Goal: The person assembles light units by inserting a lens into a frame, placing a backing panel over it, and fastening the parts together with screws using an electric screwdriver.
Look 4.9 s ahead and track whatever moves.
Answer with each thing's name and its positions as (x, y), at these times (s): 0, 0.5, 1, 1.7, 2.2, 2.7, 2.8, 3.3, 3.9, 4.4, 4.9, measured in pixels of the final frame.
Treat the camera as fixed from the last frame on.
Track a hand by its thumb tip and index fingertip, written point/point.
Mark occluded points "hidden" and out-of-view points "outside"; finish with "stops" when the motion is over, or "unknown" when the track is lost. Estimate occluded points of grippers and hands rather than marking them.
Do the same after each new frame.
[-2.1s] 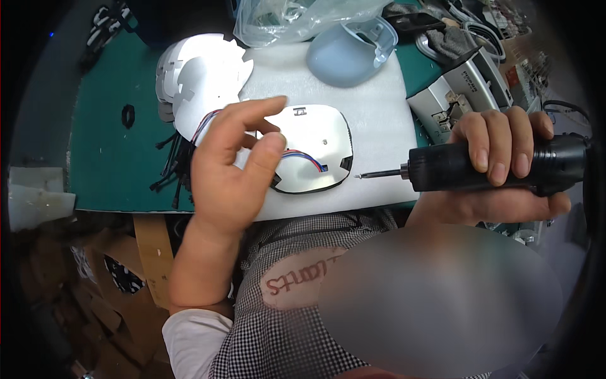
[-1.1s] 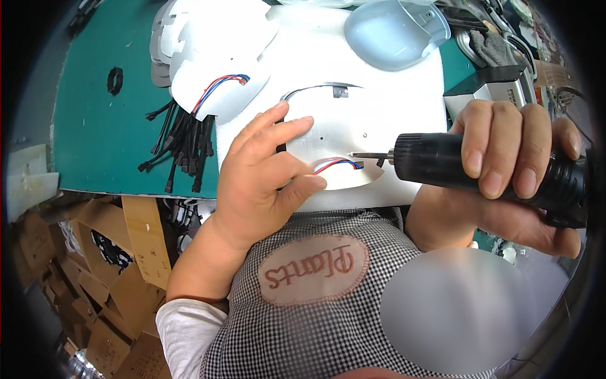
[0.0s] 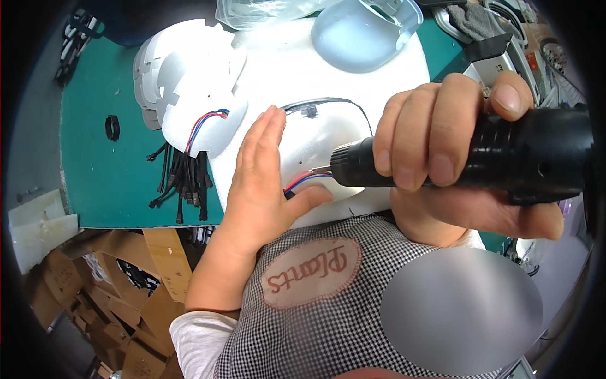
black electric screwdriver: (459, 156) (459, 169) (466, 143) (451, 139) (448, 136) (433, 171) (424, 179) (456, 154) (452, 144) (430, 162) (445, 55)
black and silver light frame: (319, 146) (319, 149) (318, 153) (318, 152) (313, 154) (308, 156) (308, 155) (314, 153) (314, 152) (312, 156) (305, 161)
left hand: (318, 194)/(278, 112) (320, 193)/(278, 113) (300, 190)/(274, 120) (299, 191)/(268, 120) (299, 187)/(276, 116) (308, 192)/(279, 114) (306, 187)/(281, 113) (304, 188)/(286, 118) (298, 191)/(283, 116) (302, 189)/(284, 116) (293, 195)/(259, 118)
right hand: (539, 292)/(558, 150) (528, 301)/(544, 132) (544, 234)/(526, 89) (532, 177)/(500, 72) (541, 206)/(503, 81) (532, 294)/(508, 129) (519, 310)/(504, 137) (545, 261)/(532, 110) (547, 217)/(519, 82) (538, 273)/(496, 60) (558, 95)/(486, 11)

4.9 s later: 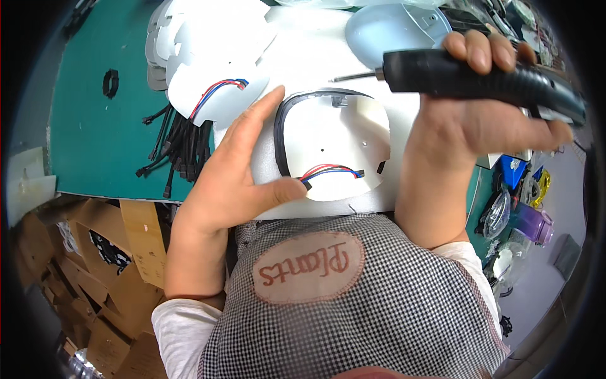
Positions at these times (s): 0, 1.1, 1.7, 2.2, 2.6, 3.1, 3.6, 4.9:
black electric screwdriver: (478, 78) (436, 43) (432, 45) (426, 43) (429, 48) (446, 62) (490, 150) (444, 269)
silver backing panel with wires: (337, 146) (374, 155) (339, 157) (332, 150) (328, 151) (331, 150) (324, 146) (332, 134)
left hand: (304, 181)/(282, 95) (366, 221)/(322, 138) (306, 187)/(306, 105) (331, 204)/(311, 100) (326, 204)/(313, 97) (315, 202)/(308, 97) (322, 200)/(313, 97) (336, 192)/(314, 92)
right hand: (565, 134)/(524, 53) (518, 60)/(462, 20) (514, 69)/(454, 21) (511, 76)/(460, 25) (526, 65)/(452, 14) (540, 84)/(481, 27) (545, 242)/(550, 94) (435, 346)/(354, 225)

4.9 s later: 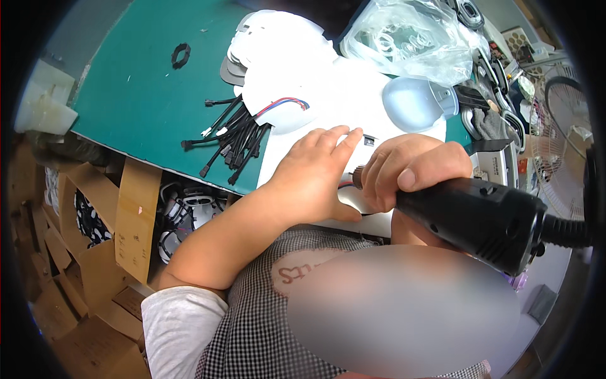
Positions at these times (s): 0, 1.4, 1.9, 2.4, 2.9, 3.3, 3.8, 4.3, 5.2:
black electric screwdriver: (450, 208) (477, 169) (453, 164) (453, 166) (448, 162) (437, 158) (426, 148) stops
silver backing panel with wires: (358, 166) (363, 178) (359, 183) (161, 229) hidden hidden hidden hidden hidden
black and silver light frame: hidden (360, 176) (359, 175) (158, 231) hidden hidden hidden hidden hidden
left hand: (351, 211)/(356, 130) (344, 216)/(345, 130) (326, 224)/(345, 131) (147, 234)/(149, 229) (134, 203)/(129, 196) (219, 76)/(221, 64) (473, 31)/(469, 18) (428, 49)/(418, 31) outside
right hand: (448, 286)/(407, 181) (513, 184)/(483, 144) (489, 165)/(461, 139) (492, 166)/(462, 135) (482, 164)/(450, 140) (456, 148)/(438, 136) (426, 135)/(420, 133) (419, 138)/(414, 134) (420, 135)/(416, 132)

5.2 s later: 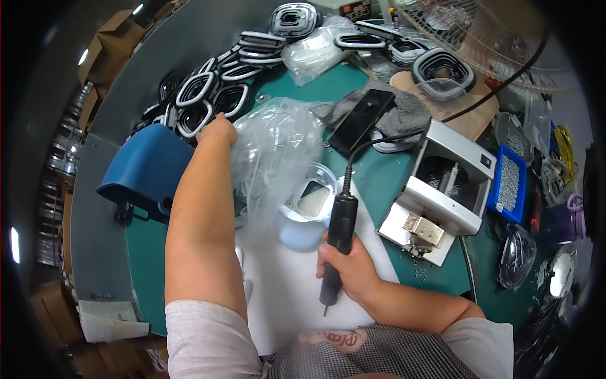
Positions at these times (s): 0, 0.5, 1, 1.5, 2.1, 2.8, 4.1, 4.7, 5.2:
black and silver light frame: (195, 117) (203, 110) (209, 221) (262, 304) (287, 316) (294, 314) (298, 303) stops
left hand: (225, 132)/(219, 116) (204, 85)/(200, 83) (177, 128)/(192, 120) (227, 253)/(241, 242) (289, 276)/(293, 278) (277, 320)/(265, 304) (306, 318)/(283, 291) (261, 304)/(249, 289) (237, 183)/(235, 174)
right hand: (320, 248)/(326, 238) (319, 243)/(323, 236) (323, 236)/(328, 232) (335, 226)/(336, 229) stops

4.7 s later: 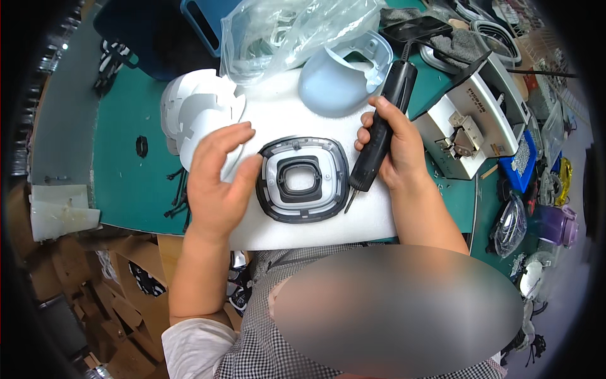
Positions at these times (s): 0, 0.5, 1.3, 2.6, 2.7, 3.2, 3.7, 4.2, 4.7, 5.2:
clear lens: hidden (285, 37) (277, 46) (301, 179) (299, 178) (303, 181) (300, 180) (301, 175) (297, 180) (297, 180)
left hand: (260, 163)/(252, 134) (273, 26)/(271, 21) (274, 43)/(274, 34) (288, 172)/(287, 174) (286, 169)/(283, 170) (294, 178)/(292, 170) (304, 221)/(307, 186) (297, 212)/(306, 181) (221, 152)/(210, 133) (147, 107)/(142, 99)
right hand: (382, 99)/(371, 102) (379, 100)/(368, 102) (380, 103)/(369, 104) (383, 95)/(374, 101) (383, 95)/(374, 100) (384, 96)/(374, 100) (387, 98)/(370, 99) (386, 92)/(370, 93) (397, 100)/(385, 101) (397, 100)/(384, 98)

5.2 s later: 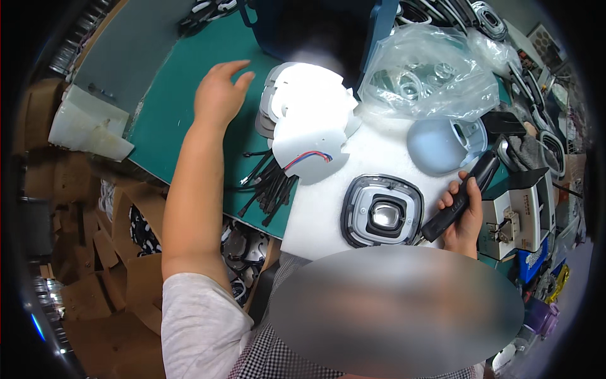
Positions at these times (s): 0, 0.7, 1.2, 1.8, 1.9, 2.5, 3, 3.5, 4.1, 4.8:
black electric screwdriver: (461, 197) (441, 178) (454, 191) (456, 192) (455, 193) (449, 200) stops
black lens retaining ring: hidden hidden (356, 87) (385, 215) stops
left hand: (250, 74)/(245, 64) (260, 40)/(263, 33) (338, 104)/(346, 93) (370, 226)/(371, 222) (366, 226)/(370, 222) (367, 222)/(369, 220) (370, 223)/(368, 221) (377, 223)/(383, 208) (372, 227)/(388, 201) (369, 221)/(384, 197)
right hand: (473, 179)/(463, 173) (448, 162)/(441, 164) (463, 174)/(452, 174) (467, 172)/(457, 172) (469, 172)/(458, 174) (468, 172)/(456, 178) (478, 182)/(457, 172) (388, 233)/(399, 204) (391, 233)/(402, 206) (393, 230)/(401, 205)

